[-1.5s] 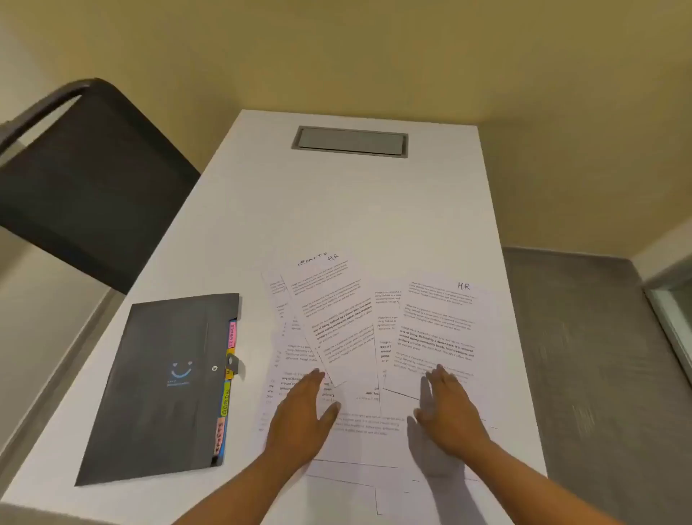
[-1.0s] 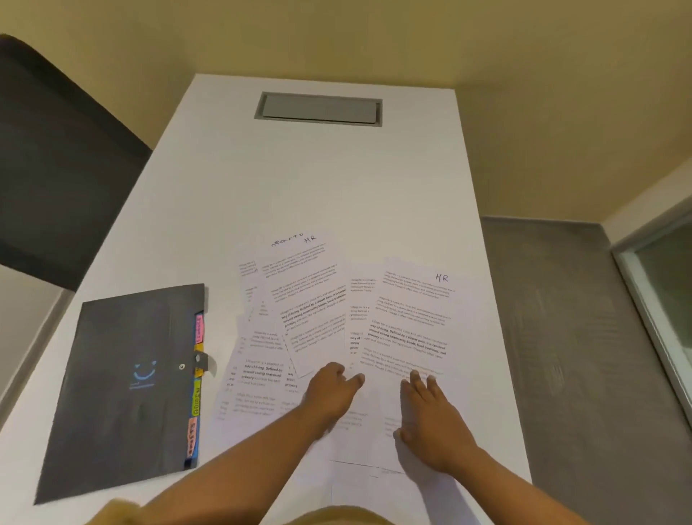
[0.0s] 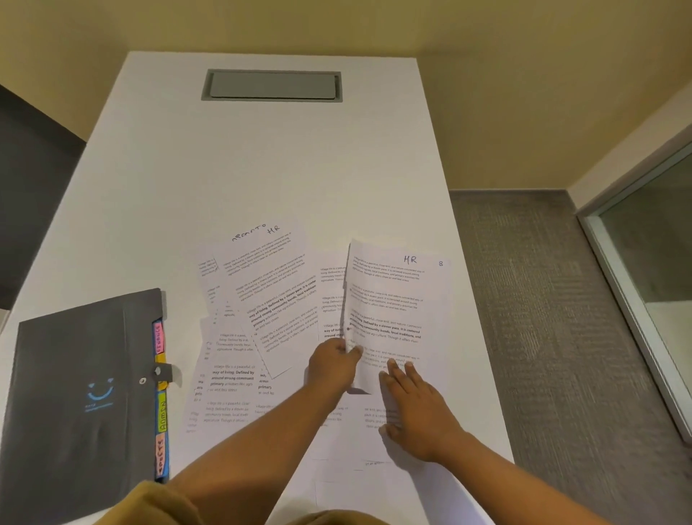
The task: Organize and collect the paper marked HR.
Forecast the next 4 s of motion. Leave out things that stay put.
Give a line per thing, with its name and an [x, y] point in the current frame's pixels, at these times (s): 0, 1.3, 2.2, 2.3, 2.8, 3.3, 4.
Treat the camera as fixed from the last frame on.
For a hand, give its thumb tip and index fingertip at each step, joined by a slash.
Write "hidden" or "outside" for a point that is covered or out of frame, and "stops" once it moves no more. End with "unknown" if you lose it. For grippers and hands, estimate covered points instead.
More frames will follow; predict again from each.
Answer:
paper sheet marked HR: [384, 319] [271, 346] [223, 357] [223, 359] hidden hidden hidden
paper sheet marked HR: hidden [375, 321] [379, 338] [364, 332] [294, 351] [252, 367] [130, 421]
left hand: [361, 346]/[357, 354] [223, 399]/[229, 380] [191, 410]/[198, 393] [200, 413]/[207, 396] [233, 388]/[265, 391] [207, 386]/[210, 370] [106, 450]/[101, 441]
right hand: [378, 419]/[383, 365] [389, 367]/[423, 356] [419, 379]/[414, 377] [404, 381]/[399, 376] [352, 377]/[348, 366] [340, 381]/[337, 379] [326, 347]/[359, 327]

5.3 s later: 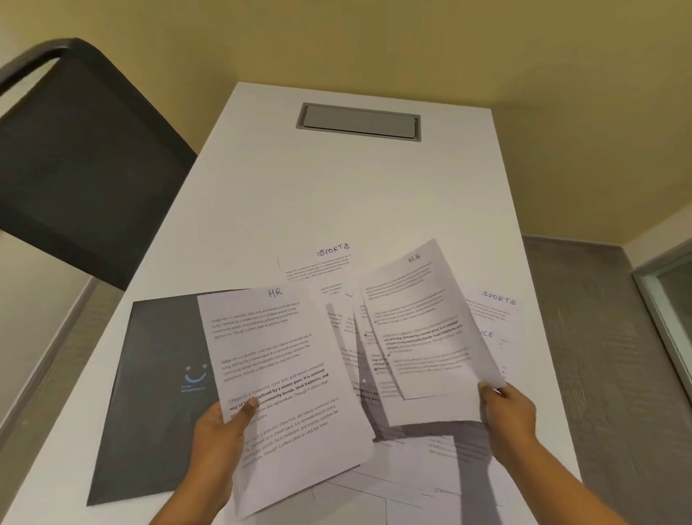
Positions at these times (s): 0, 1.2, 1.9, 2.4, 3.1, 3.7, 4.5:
bunch of papers marked HR: [427, 330] [453, 309] [365, 423] [408, 406] [463, 486] [456, 462] [542, 441]
paper sheet marked HR: hidden hidden hidden hidden [391, 356] [391, 356] [377, 390]
left hand: [257, 398]/[258, 385] [293, 376]/[294, 361] [316, 383]/[326, 386] [348, 400]/[342, 382] [358, 414]/[372, 405] [356, 383]/[326, 366] [328, 394]/[328, 397]
right hand: [482, 387]/[478, 388] [500, 388]/[495, 385] [440, 380]/[440, 371] [432, 416]/[430, 394] [421, 431]/[423, 408] [484, 440]/[477, 438] [553, 459]/[532, 438]

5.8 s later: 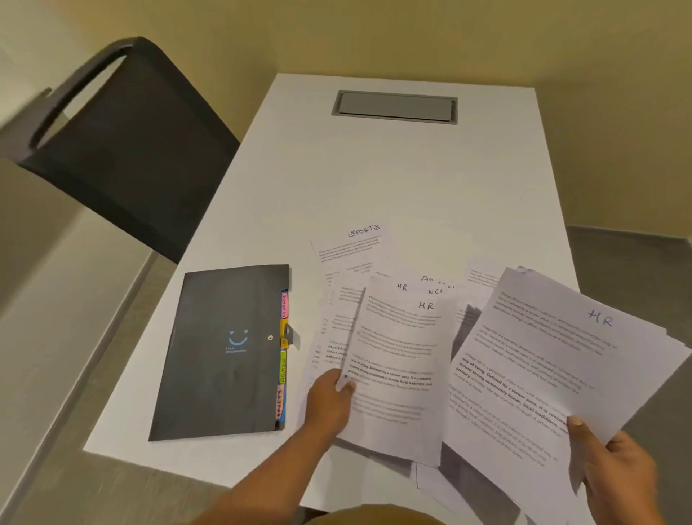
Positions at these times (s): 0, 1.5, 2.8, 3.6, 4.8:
bunch of papers marked HR: [551, 390] [523, 386] [427, 353] [433, 332] [436, 326]
paper sheet marked HR: [400, 368] [379, 366] hidden hidden hidden
paper sheet marked HR: [346, 325] [343, 331] [354, 289] hidden hidden
left hand: [351, 379]/[354, 372] [368, 376]/[324, 358] [344, 343]/[352, 335] [359, 340]/[382, 345] [408, 300]/[399, 274]
right hand: [566, 408]/[567, 410] [565, 417]/[554, 404] [476, 356]/[470, 348] [486, 337]/[481, 316] [465, 319]/[471, 300]

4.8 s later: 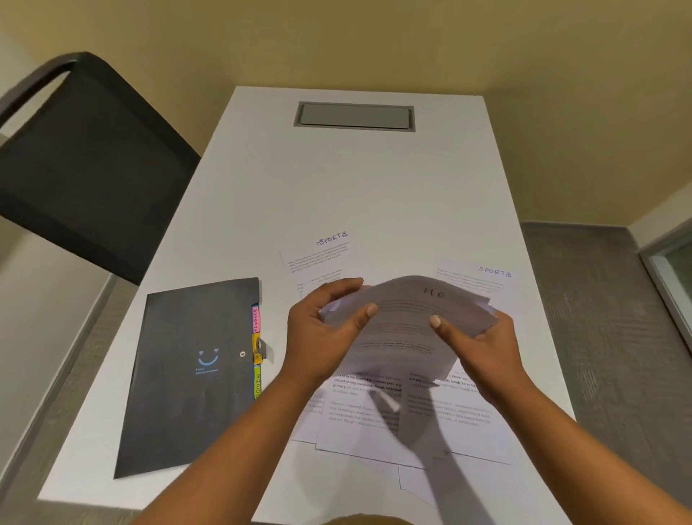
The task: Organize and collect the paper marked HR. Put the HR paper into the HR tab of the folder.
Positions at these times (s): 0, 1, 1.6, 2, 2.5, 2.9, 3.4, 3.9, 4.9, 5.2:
black expanding folder with smiley: [195, 371] [195, 371] [195, 371] [195, 371] [195, 371] [187, 370] [179, 369] [182, 353] [230, 335] [230, 334]
bunch of papers marked HR: [402, 327] [407, 333] [405, 307] [409, 331] [375, 325] [392, 340] [399, 341] [393, 339] [330, 283] [298, 305]
left hand: [374, 303]/[363, 279] [369, 320]/[370, 305] [366, 307]/[356, 292] [364, 331]/[365, 323] [340, 334]/[336, 321] [259, 350]/[238, 351] [233, 387]/[222, 349] [196, 347]/[189, 334] [234, 344]/[228, 306] [247, 341]/[238, 304]
right hand: [429, 318]/[434, 299] [427, 329]/[429, 320] [425, 323]/[430, 306] [419, 350]/[431, 323] [401, 358]/[400, 357] [420, 367]/[420, 381] [425, 371]/[426, 386] [419, 368]/[422, 386] [362, 303]/[361, 305] [332, 317]/[328, 322]

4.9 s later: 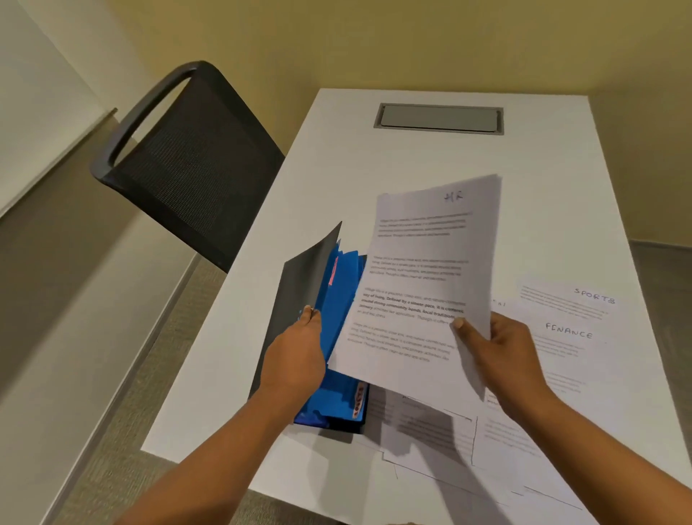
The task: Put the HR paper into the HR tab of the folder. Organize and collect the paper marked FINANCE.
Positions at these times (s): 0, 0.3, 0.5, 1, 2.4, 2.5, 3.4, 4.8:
black expanding folder with smiley: [314, 330] [316, 329] [316, 326] [349, 328] [358, 310] [359, 311] [347, 307] [301, 327]
bunch of papers marked HR: [422, 292] [386, 310] [376, 317] [364, 317] [366, 299] [366, 301] [360, 301] hidden
left hand: [318, 340]/[314, 302] [332, 339]/[324, 302] [342, 333]/[335, 305] [351, 338]/[341, 297] [369, 320]/[347, 286] [369, 322]/[348, 287] [356, 312]/[342, 286] [373, 366]/[352, 352]
right hand: [456, 316]/[453, 318] [421, 327]/[416, 331] [399, 335]/[394, 333] [365, 336]/[369, 326] [372, 343]/[380, 303] [374, 342]/[375, 321] [398, 362]/[396, 353] [519, 437]/[537, 401]

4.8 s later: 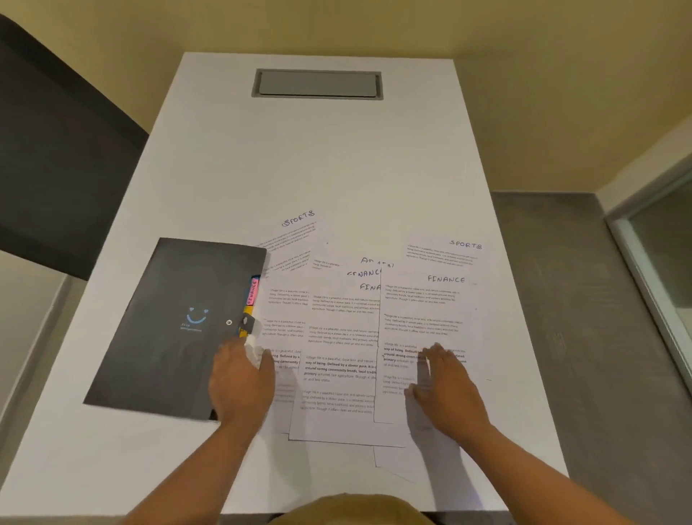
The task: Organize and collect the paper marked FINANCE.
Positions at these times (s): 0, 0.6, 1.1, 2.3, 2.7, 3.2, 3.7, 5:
paper sheet marked FINANCE: [424, 346] [424, 346] [429, 346] [401, 337] [429, 335] [447, 343] [444, 339] [455, 343]
paper sheet marked FINANCE: [341, 357] [341, 357] [348, 359] [337, 317] hidden hidden hidden hidden
paper sheet marked FINANCE: [287, 341] [287, 341] [287, 341] [287, 341] [287, 341] [293, 355] [298, 355] [327, 345]
left hand: [267, 351]/[245, 342] [340, 393]/[300, 369] [319, 366]/[322, 361] [339, 357]/[350, 349] [288, 376]/[264, 370] [291, 385]/[254, 382] [268, 378]/[272, 377] [330, 351]/[295, 356]
right hand: [409, 385]/[424, 348] [448, 385]/[488, 378] [452, 382]/[478, 386] [443, 346]/[432, 340] [466, 347]/[464, 340] [482, 356]/[479, 349] stops

